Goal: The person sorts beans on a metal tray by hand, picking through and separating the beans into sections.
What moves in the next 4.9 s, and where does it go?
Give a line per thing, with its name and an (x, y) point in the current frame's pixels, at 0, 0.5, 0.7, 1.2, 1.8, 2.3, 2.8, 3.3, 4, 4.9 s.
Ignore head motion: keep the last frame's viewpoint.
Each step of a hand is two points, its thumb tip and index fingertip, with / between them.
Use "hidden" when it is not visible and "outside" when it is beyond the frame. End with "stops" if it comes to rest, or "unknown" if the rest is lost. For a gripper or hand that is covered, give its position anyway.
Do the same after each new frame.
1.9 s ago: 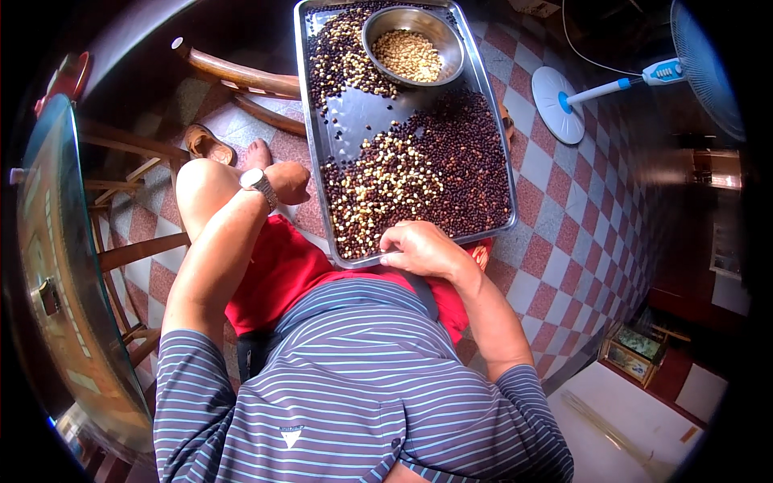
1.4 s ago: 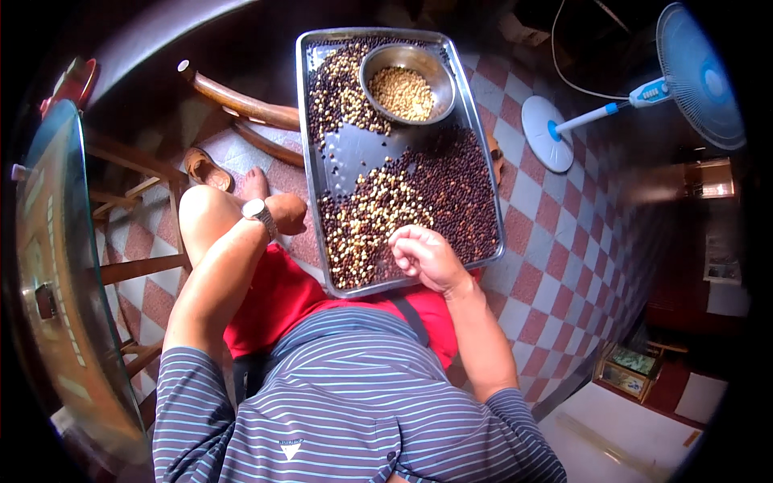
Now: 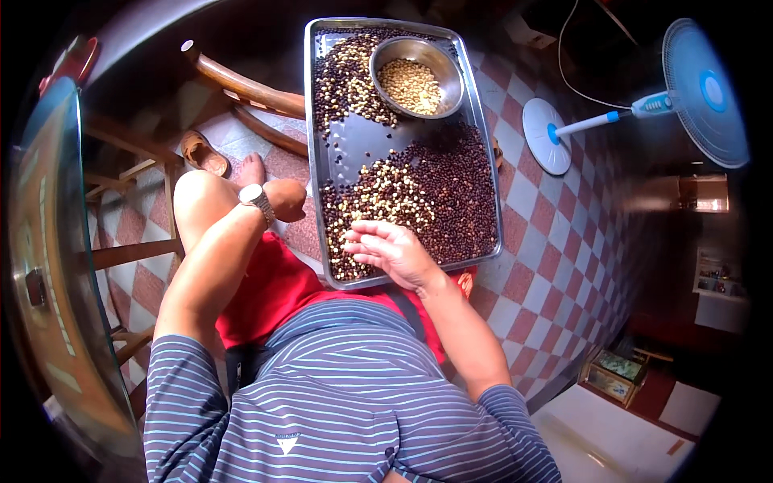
left hand: (303, 213)/(292, 206) (298, 207)/(273, 167) (299, 222)/(286, 185) (303, 217)/(293, 208) (302, 242)/(295, 196) (303, 225)/(295, 206) (302, 223)/(293, 209) (301, 223)/(293, 212) (300, 234)/(293, 193) (304, 222)/(283, 172)
right hand: (366, 236)/(353, 227) (377, 202)/(361, 199) (381, 198)/(363, 196) (394, 164)/(377, 165) (390, 158)/(372, 161) (367, 182)/(352, 178) (356, 224)/(343, 221) (360, 244)/(346, 238) (349, 258)/(339, 249) (341, 244)/(333, 234)

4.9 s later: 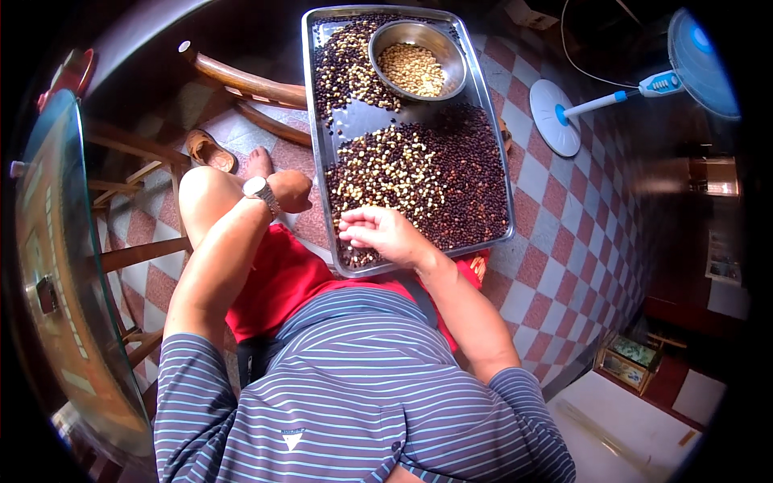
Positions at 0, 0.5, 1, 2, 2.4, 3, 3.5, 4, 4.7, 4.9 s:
left hand: (311, 212)/(288, 164) (309, 199)/(279, 157) (312, 214)/(302, 185) (308, 213)/(299, 203) (309, 219)/(301, 199) stops
right hand: (348, 232)/(340, 222) (347, 200)/(339, 193) (358, 174)/(348, 169) (379, 213)/(368, 208) (392, 208)/(379, 202) (414, 187)/(402, 178) (433, 170)/(420, 163) (421, 208)/(418, 205) (426, 233)/(427, 232) (424, 234)/(427, 232)

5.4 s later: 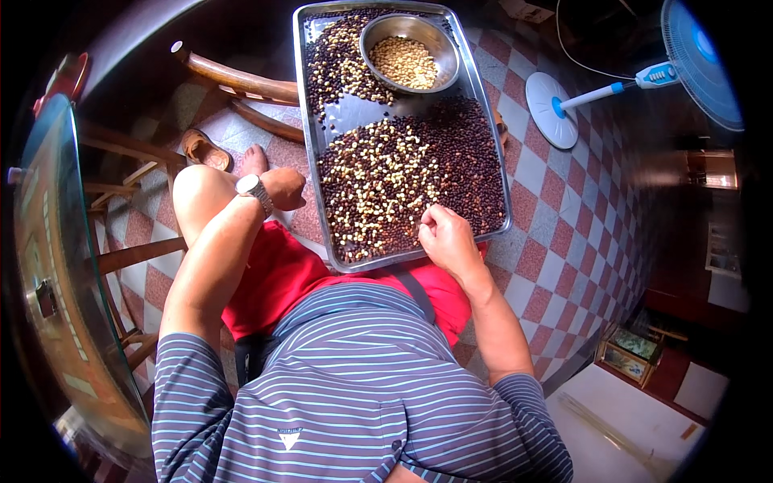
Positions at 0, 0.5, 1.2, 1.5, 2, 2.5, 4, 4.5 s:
right hand: (424, 224)/(427, 224) (420, 226)/(417, 223) (438, 216)/(434, 209) (418, 222)/(415, 219) (413, 223)/(414, 215) (413, 222)/(415, 218) (407, 231)/(411, 230) (415, 231)/(412, 225)

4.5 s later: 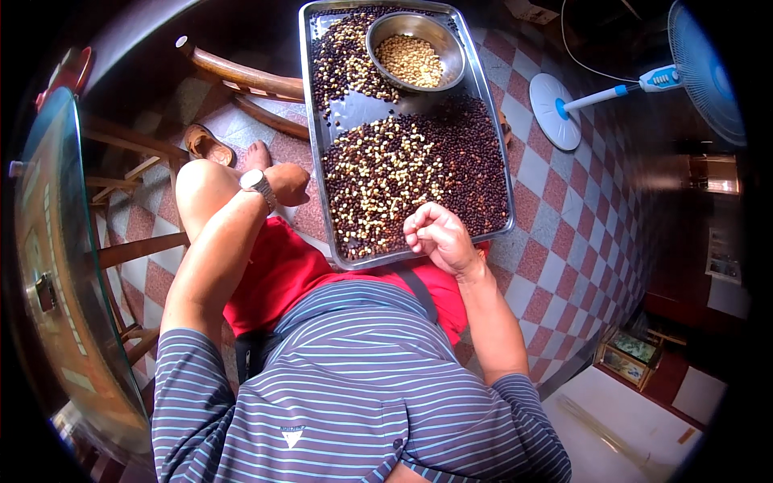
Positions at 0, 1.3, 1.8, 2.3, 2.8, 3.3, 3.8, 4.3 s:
right hand: (419, 229)/(416, 223) (408, 232)/(410, 230) (413, 231)/(412, 230) (407, 231)/(407, 230) (389, 242)/(396, 239) (405, 235)/(409, 233) (393, 232)/(400, 233) (413, 223)/(412, 224)

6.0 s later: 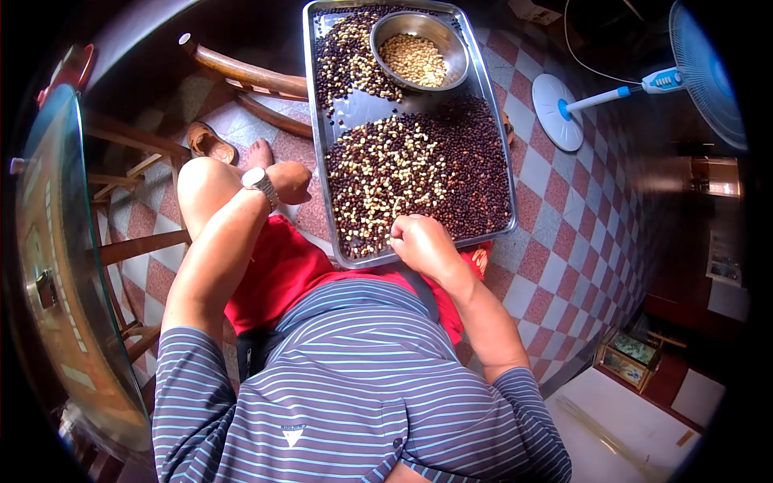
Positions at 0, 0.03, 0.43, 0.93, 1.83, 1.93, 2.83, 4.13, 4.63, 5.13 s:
left hand: (304, 182)/(290, 163) (304, 187)/(291, 169) (306, 202)/(292, 174) (304, 204)/(295, 191) (312, 203)/(296, 173) (309, 207)/(299, 180) (308, 212)/(300, 179) (304, 195)/(290, 160) (292, 172)/(274, 150) (305, 203)/(298, 180)
right hand: (396, 238)/(398, 238) (396, 238)/(397, 238) (402, 235)/(406, 235) (390, 243)/(391, 242) (403, 237)/(400, 238) (420, 232)/(411, 230) (389, 234)/(390, 235) (388, 238)/(386, 235) (389, 235)/(391, 238) (379, 244)/(381, 243)

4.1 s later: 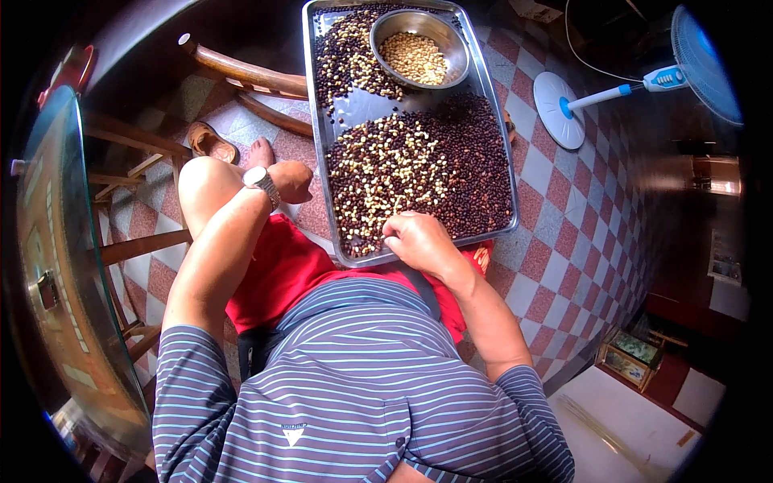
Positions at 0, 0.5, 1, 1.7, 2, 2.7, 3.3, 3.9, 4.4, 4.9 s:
left hand: (308, 193)/(295, 158) (297, 171)/(279, 149) (309, 201)/(302, 178) (309, 205)/(303, 194) stops
right hand: (391, 236)/(390, 234) (393, 234)/(394, 236) (383, 243)/(384, 242) (382, 240)/(377, 239) (390, 240)/(388, 238) (372, 260)/(379, 253) (379, 245)/(373, 242) (378, 249)/(376, 249) (389, 222)/(383, 227) (376, 262)/(375, 247)

